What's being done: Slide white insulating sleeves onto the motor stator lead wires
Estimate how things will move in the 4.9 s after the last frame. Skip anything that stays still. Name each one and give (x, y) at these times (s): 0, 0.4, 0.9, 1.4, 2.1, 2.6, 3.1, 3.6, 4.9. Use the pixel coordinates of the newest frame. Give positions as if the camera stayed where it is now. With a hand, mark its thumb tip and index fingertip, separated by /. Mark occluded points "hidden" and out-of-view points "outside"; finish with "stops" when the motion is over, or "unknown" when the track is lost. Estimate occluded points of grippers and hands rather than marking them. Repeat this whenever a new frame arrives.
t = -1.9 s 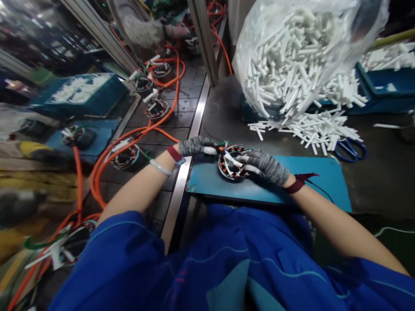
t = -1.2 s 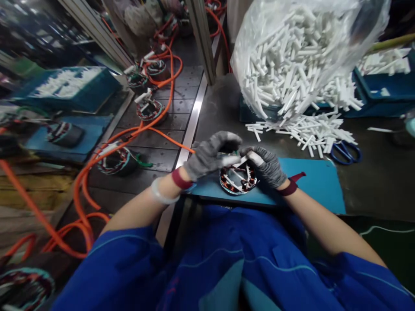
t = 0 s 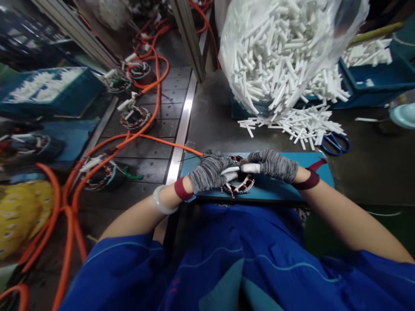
motor stator with orange cable: (237, 176) (239, 177) (236, 175) (238, 176) (228, 156) stops
white insulating sleeve: hidden hidden hidden hidden hidden (267, 140) (251, 157) (266, 152) (256, 149)
left hand: (237, 173)/(234, 167) (237, 172)/(235, 167) (239, 172)/(234, 173) (252, 174)/(243, 172) (210, 163)/(209, 152) (215, 167)/(222, 152) (217, 166)/(223, 152) stops
right hand: (241, 170)/(237, 169) (242, 171)/(238, 171) (243, 172)/(235, 168) (253, 168)/(252, 164) (259, 151)/(261, 147) (269, 147)/(269, 139) (255, 158)/(249, 153) (265, 156)/(260, 152) (249, 149)/(251, 151)

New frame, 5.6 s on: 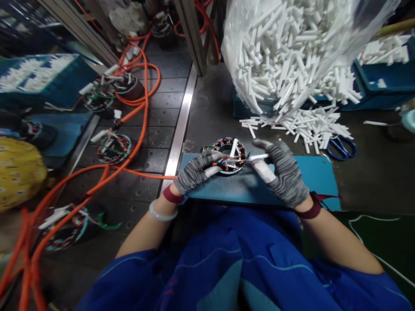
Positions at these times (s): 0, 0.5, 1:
white insulating sleeve: (258, 157) (236, 158) hidden
right hand: (255, 157)/(254, 146) (243, 159)/(237, 153) (216, 157)/(227, 159)

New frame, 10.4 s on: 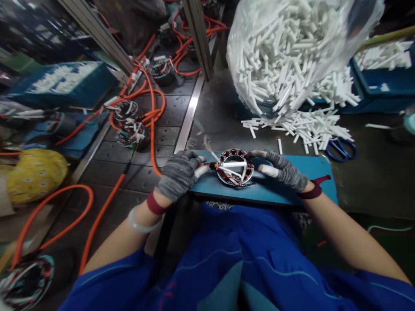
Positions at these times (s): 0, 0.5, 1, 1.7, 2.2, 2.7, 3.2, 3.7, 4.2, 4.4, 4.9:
motor stator with orange cable: (235, 168) (236, 169) (233, 170) (239, 169) (233, 167) (236, 173) (232, 174) stops
white insulating sleeve: hidden hidden hidden hidden hidden hidden (267, 177) (258, 190) (257, 188) stops
left hand: (209, 165)/(205, 163) (237, 167)/(233, 155) (229, 174)/(228, 176) (252, 163)/(240, 162) (223, 182)/(227, 170) (237, 187)/(237, 171) (231, 191)/(236, 185) (234, 193)/(242, 184) (236, 190)/(241, 185) (238, 188)/(241, 186) (237, 192)/(241, 184)
right hand: (257, 169)/(248, 154) (249, 172)/(236, 165) (236, 170)/(235, 169) (250, 159)/(247, 157) (249, 172)/(249, 170) (277, 155)/(280, 147) (264, 180)/(263, 176) (255, 192)/(250, 186) (254, 189)/(251, 185) (252, 189)/(248, 189) (253, 178)/(251, 166)

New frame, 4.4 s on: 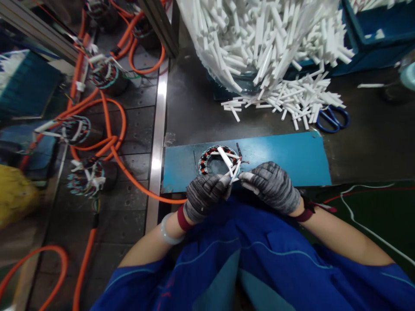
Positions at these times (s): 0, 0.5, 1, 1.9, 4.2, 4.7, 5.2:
motor stator with orange cable: (219, 165) (219, 165) (220, 161) (221, 160) (69, 307) stops
motor stator with orange cable: (89, 178) (89, 178) (89, 178) (89, 178) (89, 178) (42, 236) (181, 155)
left hand: (227, 182)/(229, 179) (226, 186)/(228, 178) (221, 184)/(222, 172) (219, 183)/(223, 168) (61, 246)/(31, 251) (77, 189)/(83, 190) (172, 152)/(177, 147)
right hand: (241, 180)/(239, 180) (240, 170)/(237, 155) (253, 155)/(243, 149) (254, 161)/(252, 155) (263, 172)/(260, 164) (261, 173)/(255, 167) (260, 170)/(257, 165)

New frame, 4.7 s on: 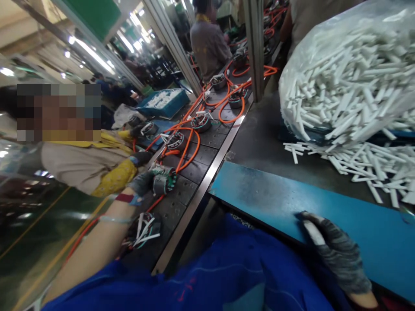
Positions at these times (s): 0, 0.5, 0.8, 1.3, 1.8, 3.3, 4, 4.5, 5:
motor stator with orange cable: (163, 181) (236, 170) (239, 157) (235, 161) (246, 186) (239, 183) (238, 185) (243, 185) (240, 177)
left hand: (175, 164)/(174, 166) (231, 165)/(235, 164) (213, 162)/(211, 149) unknown
right hand: (306, 223)/(301, 214) (306, 220)/(303, 213) (285, 205)/(282, 197) (233, 175)/(230, 163) (259, 189)/(253, 188) (242, 175)/(239, 178) (238, 183)/(239, 183) (262, 187)/(263, 182) (251, 190)/(247, 185)

